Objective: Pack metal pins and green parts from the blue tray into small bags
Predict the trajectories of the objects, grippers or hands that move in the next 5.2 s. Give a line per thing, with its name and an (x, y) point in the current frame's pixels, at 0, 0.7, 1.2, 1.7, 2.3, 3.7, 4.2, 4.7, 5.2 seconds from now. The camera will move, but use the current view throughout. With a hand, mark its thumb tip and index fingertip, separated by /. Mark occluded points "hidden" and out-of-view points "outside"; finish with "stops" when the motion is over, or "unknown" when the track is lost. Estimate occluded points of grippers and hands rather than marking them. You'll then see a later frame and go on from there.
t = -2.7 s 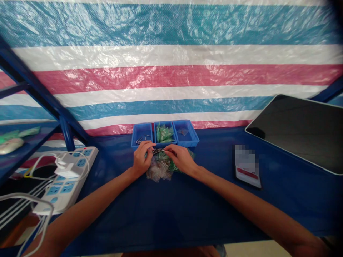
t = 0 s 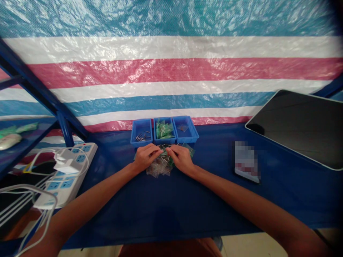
thin metal pin: (164, 149) (164, 149) (164, 150) (163, 150) (164, 149) (163, 150) (163, 150) (151, 138) hidden
left hand: (161, 153)/(161, 152) (160, 154)/(161, 152) (161, 154)/(162, 151) (160, 153)/(162, 149) (162, 154)/(162, 150) (159, 152)/(160, 152) (159, 154)/(159, 154) (147, 140)/(146, 140) (143, 135)/(140, 137)
right hand: (168, 150)/(169, 158) (168, 150)/(166, 153) (168, 151)/(166, 153) (166, 153)/(165, 148) (168, 151)/(166, 152) stops

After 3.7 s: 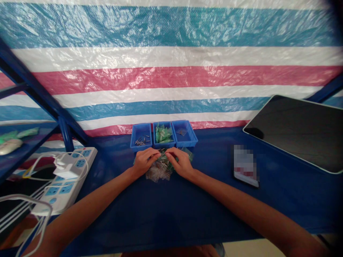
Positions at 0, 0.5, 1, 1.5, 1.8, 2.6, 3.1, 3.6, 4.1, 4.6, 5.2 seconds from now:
thin metal pin: (163, 153) (163, 154) (151, 142) hidden hidden hidden hidden hidden hidden hidden hidden
small clear plastic bag: hidden hidden hidden hidden hidden hidden hidden hidden (157, 157) (165, 145) (165, 151)
left hand: (159, 156)/(160, 155) (159, 158)/(159, 158) (147, 144)/(146, 144) (142, 138)/(140, 141) (149, 145)/(149, 147) (158, 175)/(158, 156) (159, 182)/(160, 159) (161, 170)/(161, 155) (157, 156)/(156, 156) (159, 149)/(162, 143) (161, 151)/(163, 149)
right hand: (168, 155)/(165, 156) (168, 155)/(165, 156) (169, 154)/(164, 155) (169, 154)/(164, 156) (168, 155)/(164, 156) (175, 169)/(180, 150) (169, 173)/(173, 153) (169, 168)/(170, 152) (169, 162)/(171, 151) (172, 146)/(168, 145) (170, 150)/(169, 150)

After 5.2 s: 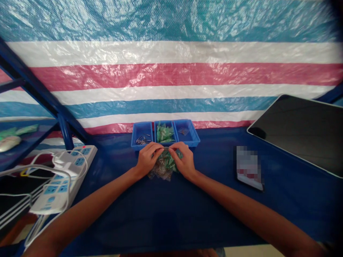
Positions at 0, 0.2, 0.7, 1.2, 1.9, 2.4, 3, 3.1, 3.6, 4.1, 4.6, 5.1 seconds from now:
small clear plastic bag: (166, 151) (166, 152) (165, 152) (165, 151) (165, 151) (165, 153) (165, 154) (165, 154) (184, 131) (183, 135) stops
left hand: (163, 151)/(164, 149) (163, 154)/(164, 150) (162, 154)/(162, 149) (158, 152)/(163, 149) (160, 153)/(161, 148) (160, 155)/(164, 151) (161, 154)/(163, 152) (161, 154)/(163, 152) (157, 151)/(157, 146) (157, 151)/(158, 147) (157, 152)/(160, 150) (162, 152)/(163, 151)
right hand: (171, 150)/(170, 150) (171, 151)/(170, 152) (170, 153)/(168, 152) (175, 153)/(167, 146) (175, 153)/(169, 145) (171, 154)/(167, 152) (170, 156)/(168, 155) (169, 156)/(166, 155) (186, 133)/(185, 132) (172, 158)/(169, 153) (167, 152)/(165, 153) (170, 152)/(168, 147)

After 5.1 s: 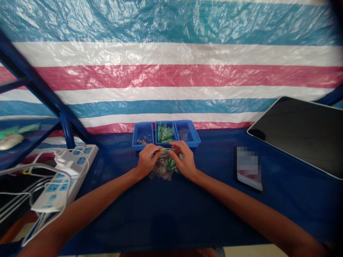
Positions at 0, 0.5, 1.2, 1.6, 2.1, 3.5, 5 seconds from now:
left hand: (163, 152)/(163, 151) (160, 153)/(161, 149) (164, 154)/(165, 153) (162, 154)/(162, 150) (165, 154)/(160, 159) (160, 153)/(162, 150) (160, 154)/(163, 150)
right hand: (171, 152)/(169, 147) (178, 151)/(172, 143) (172, 152)/(171, 150) (170, 154)/(168, 153) (170, 154)/(172, 160) (175, 153)/(172, 146) (173, 153)/(168, 150)

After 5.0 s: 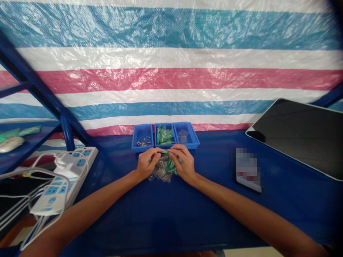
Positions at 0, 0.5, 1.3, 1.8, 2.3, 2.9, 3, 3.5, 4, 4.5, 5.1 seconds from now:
small green plastic bag: (165, 153) (169, 138) (165, 135) stops
thin metal pin: hidden hidden hidden hidden (171, 151) (167, 150) (167, 150) (166, 151) (166, 151) (165, 146) (163, 149)
right hand: (172, 154)/(167, 151) (177, 139)/(175, 140) (177, 153)/(174, 153) (177, 153)/(175, 154) (181, 151)/(181, 150) (173, 150)/(173, 150) (173, 149)/(172, 150) (172, 149)/(171, 151) (171, 150)/(171, 153) (169, 144)/(170, 148) (169, 151)/(167, 151)

